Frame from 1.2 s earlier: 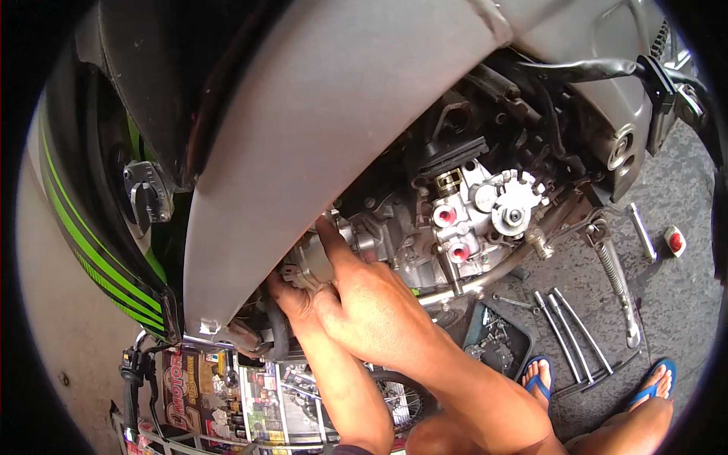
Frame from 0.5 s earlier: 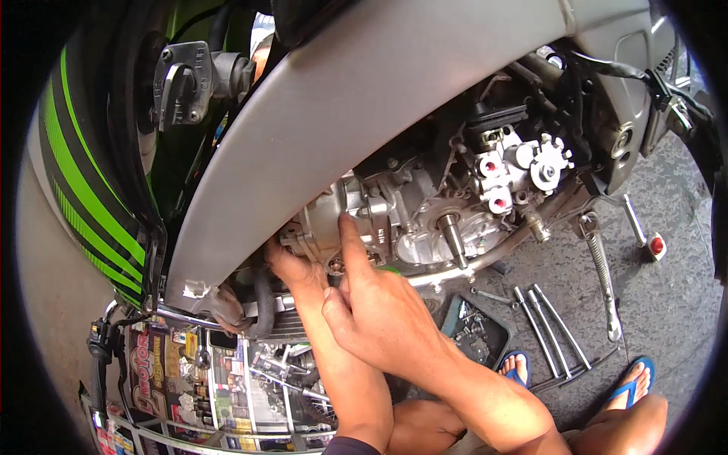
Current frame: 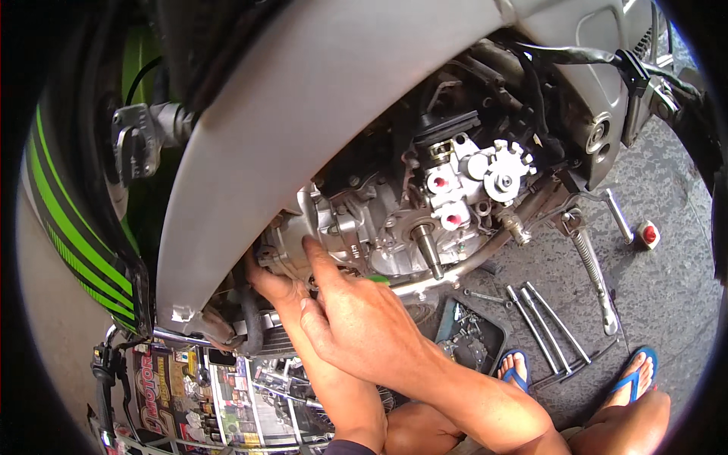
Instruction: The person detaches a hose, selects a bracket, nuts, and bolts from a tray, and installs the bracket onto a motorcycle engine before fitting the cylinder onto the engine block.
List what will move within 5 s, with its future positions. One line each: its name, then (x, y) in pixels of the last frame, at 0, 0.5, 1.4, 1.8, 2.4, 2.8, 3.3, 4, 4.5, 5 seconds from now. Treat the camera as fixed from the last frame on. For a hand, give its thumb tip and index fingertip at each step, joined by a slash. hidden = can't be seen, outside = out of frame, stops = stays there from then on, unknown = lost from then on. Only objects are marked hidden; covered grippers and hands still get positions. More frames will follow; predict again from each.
silver engine cylinder: (303, 237) (302, 235) (303, 233) (311, 243) (313, 255) (318, 251) (323, 244) (326, 236) stops
left hand: (250, 236)/(267, 214) (256, 228)/(276, 205) (244, 241)/(263, 212) (232, 241)/(249, 197) (240, 235)/(244, 190) (246, 225)/(251, 187) (250, 217)/(254, 186) (250, 215)/(256, 186) stops
right hand: (315, 303)/(328, 244) (313, 297)/(323, 248) (314, 290)/(321, 254) (282, 222)/(286, 200) (259, 195)/(284, 178) (262, 195)/(282, 171) (266, 185)/(282, 156) (267, 171)/(287, 139) (266, 170)/(289, 141) (269, 160)/(295, 137)

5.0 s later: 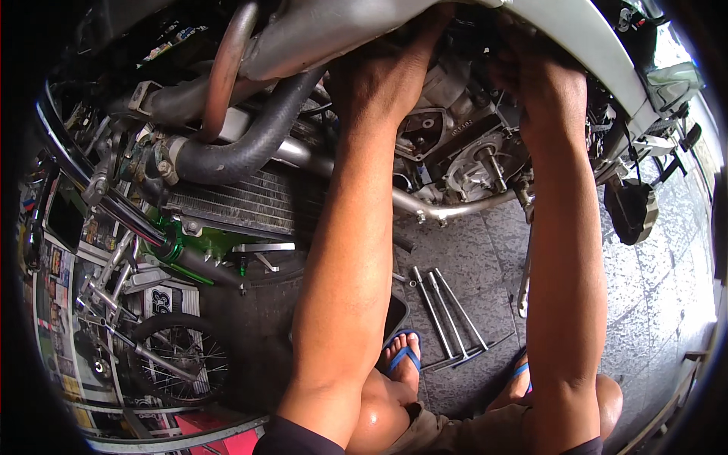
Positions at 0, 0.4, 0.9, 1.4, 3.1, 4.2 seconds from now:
left hand: (452, 20)/(404, 10) (450, 18)/(402, 9) (440, 18)/(397, 14) (432, 16)/(393, 7) (419, 17)/(397, 7) (401, 22)/(377, 19)
right hand: (510, 25)/(511, 34) (506, 41)/(509, 39) (488, 61)/(510, 38) (502, 73)/(519, 51) (478, 58)/(489, 37) (475, 53)/(487, 36)

